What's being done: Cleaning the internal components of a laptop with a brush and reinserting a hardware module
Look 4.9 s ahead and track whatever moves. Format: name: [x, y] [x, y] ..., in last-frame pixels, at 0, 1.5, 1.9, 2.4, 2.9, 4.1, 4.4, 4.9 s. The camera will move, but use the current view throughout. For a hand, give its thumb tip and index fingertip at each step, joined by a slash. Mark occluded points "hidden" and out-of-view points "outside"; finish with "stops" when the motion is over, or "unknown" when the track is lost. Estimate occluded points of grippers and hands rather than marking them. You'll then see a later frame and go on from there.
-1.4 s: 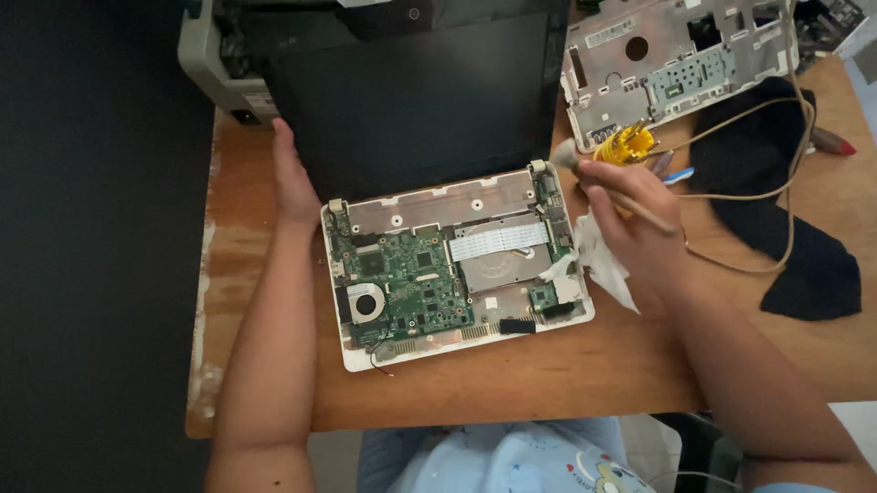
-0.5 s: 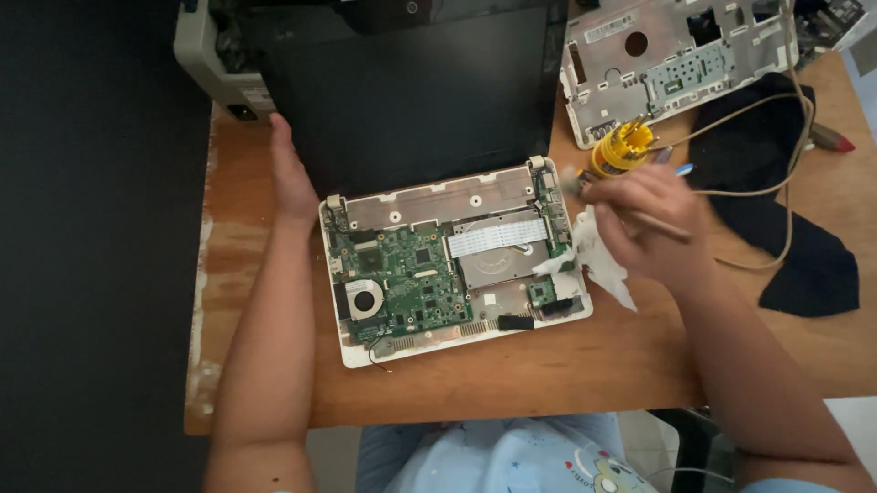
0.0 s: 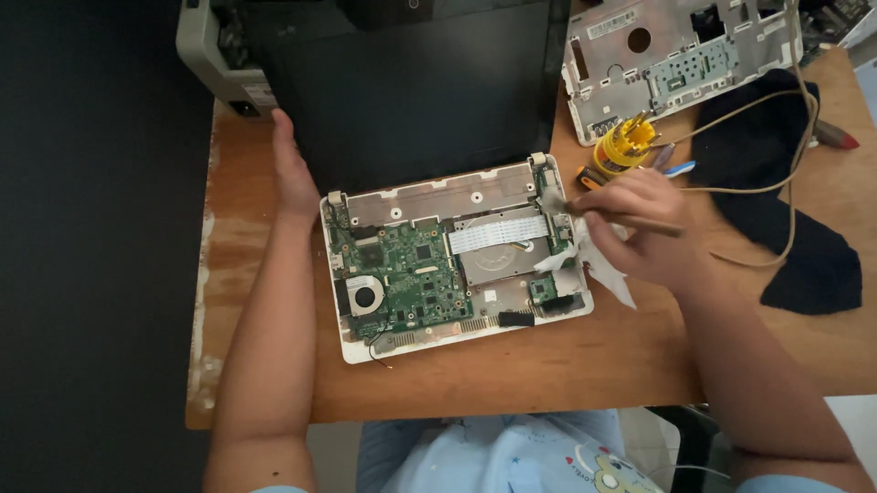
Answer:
wooden-handled brush: [614, 218] [649, 175] [619, 204] [629, 212] [624, 216] [630, 218] [625, 214] [606, 214]
crumpled white tissue: [598, 259] [631, 187] [613, 213] stops
right hand: [585, 211]/[580, 212] [620, 175]/[613, 155] [599, 202]/[594, 191] [599, 209]/[604, 235] [594, 214]/[589, 227] [604, 204]/[615, 218] [601, 199]/[607, 213] [580, 207]/[578, 209]

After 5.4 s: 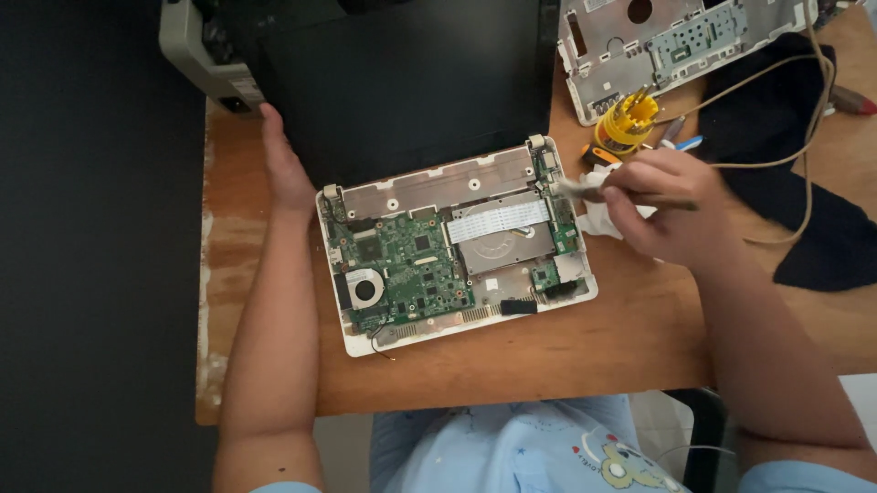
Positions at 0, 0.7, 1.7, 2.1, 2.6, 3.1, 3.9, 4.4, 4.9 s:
wooden-handled brush: [626, 197] [650, 193] [613, 225] [619, 222] [611, 237] [598, 246] [611, 224] [633, 207] [617, 221]
left hand: [265, 110]/[299, 77] [267, 110]/[298, 80] [264, 108]/[289, 77] [264, 106]/[291, 71] [263, 107]/[288, 74] [263, 106]/[285, 71] [264, 104]/[292, 68] [264, 105]/[285, 73] [267, 111]/[280, 85]
right hand: [610, 185]/[609, 198] [623, 180]/[623, 200] [582, 230]/[591, 249] [582, 234]/[601, 261] [582, 252]/[582, 259] [573, 269]/[578, 268] [576, 236]/[600, 248] [595, 202]/[638, 228] [587, 225]/[585, 228]

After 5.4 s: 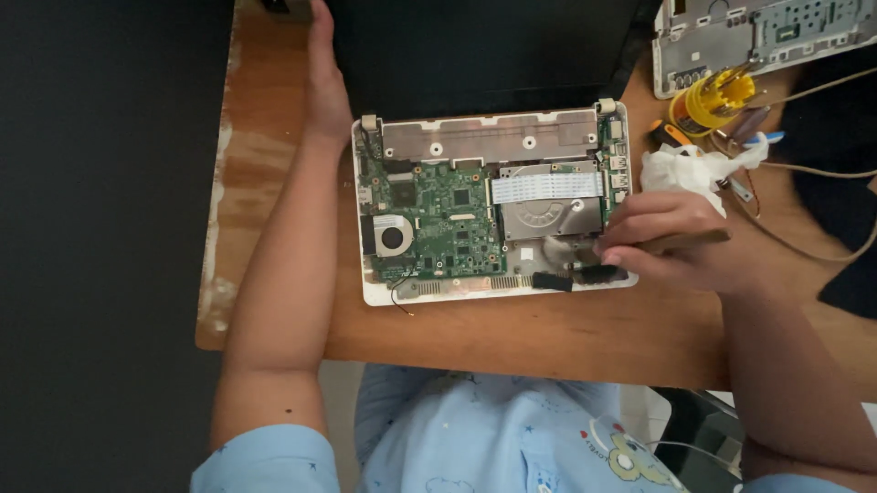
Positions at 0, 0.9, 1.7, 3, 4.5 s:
wooden-handled brush: [637, 245] [635, 252] [627, 265] [577, 262] [575, 233]
small black rectangular module: [552, 282] [560, 291] [571, 297] stops
left hand: [313, 27]/outside [316, 28]/outside [317, 26]/outside [315, 26]/outside [339, 44]/[339, 1]
right hand: [607, 257]/[602, 255] [600, 268]/[598, 266] [594, 287]/[581, 282] [565, 275]/[540, 254] [565, 246]/[548, 225]

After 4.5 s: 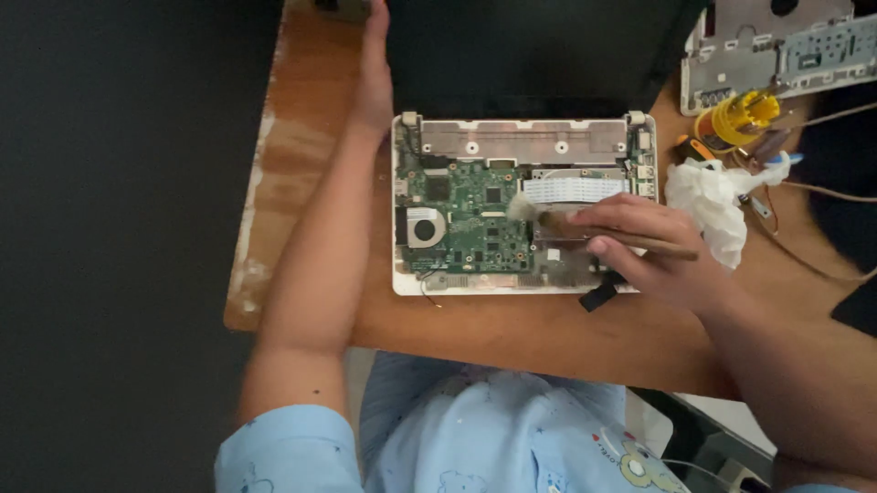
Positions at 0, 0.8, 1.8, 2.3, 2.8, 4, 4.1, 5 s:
wooden-handled brush: [603, 231] [535, 220] [516, 268] [509, 270] [495, 289] [505, 271] [504, 286] [529, 196]
left hand: [378, 43]/[382, 3] [393, 9]/outside [387, 20]/outside [387, 12]/outside [389, 18]/outside [388, 16]/outside [388, 15]/outside [385, 13]/outside
right hand: [593, 243]/[577, 223] [518, 229]/[506, 210] [509, 276]/[492, 275] [491, 281]/[480, 266] [470, 311]/[465, 289] [487, 278]/[480, 275] [491, 303]/[478, 303] [521, 210]/[512, 187]

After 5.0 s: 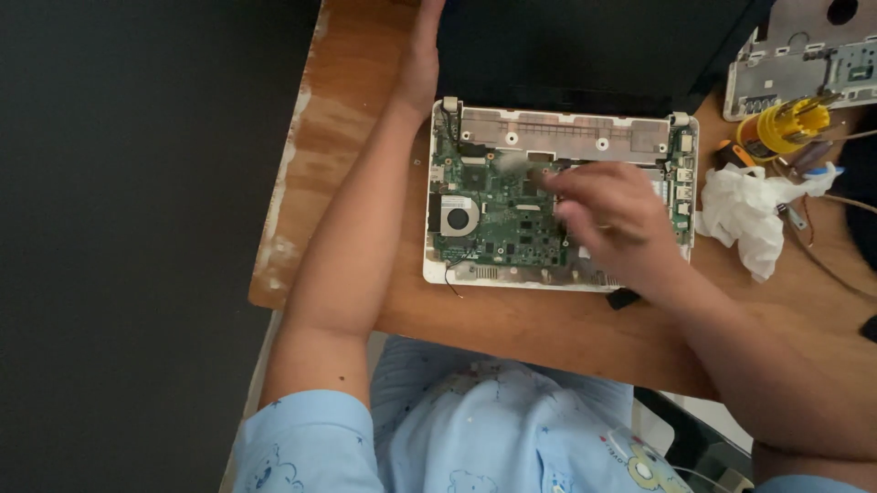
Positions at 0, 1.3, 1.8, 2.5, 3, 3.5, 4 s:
wooden-handled brush: [569, 196] [563, 213] [576, 232] [599, 199] [611, 224] [622, 242] [607, 251]
left hand: outside outside outside [431, 3]/outside [429, 0]/outside [422, 13]/outside [427, 1]/outside
right hand: [560, 209]/[551, 186] [549, 227]/[544, 216] [568, 230]/[556, 239] [581, 207]/[575, 198] [591, 233]/[587, 228] [599, 243]/[596, 254] [584, 255]/[575, 257]

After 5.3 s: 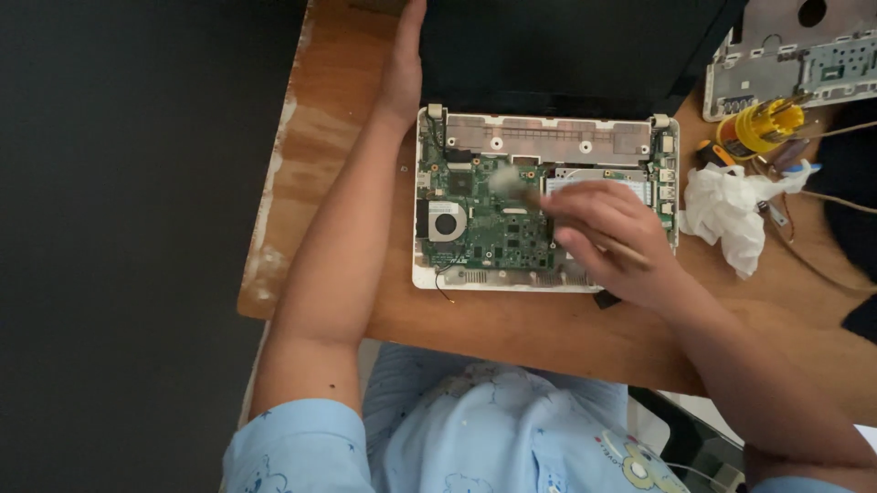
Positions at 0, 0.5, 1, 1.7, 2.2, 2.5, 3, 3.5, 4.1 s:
wooden-handled brush: [571, 222] [582, 226] [568, 201] [542, 199] [551, 191] [474, 161] [488, 160] [507, 133] [508, 138]
right hand: [558, 232]/[545, 206] [573, 227]/[545, 218] [558, 212]/[540, 182] [528, 196]/[511, 192] [525, 183]/[521, 177] [449, 170]/[448, 148] [465, 163]/[463, 160] [494, 119]/[485, 137] [495, 120]/[482, 137]

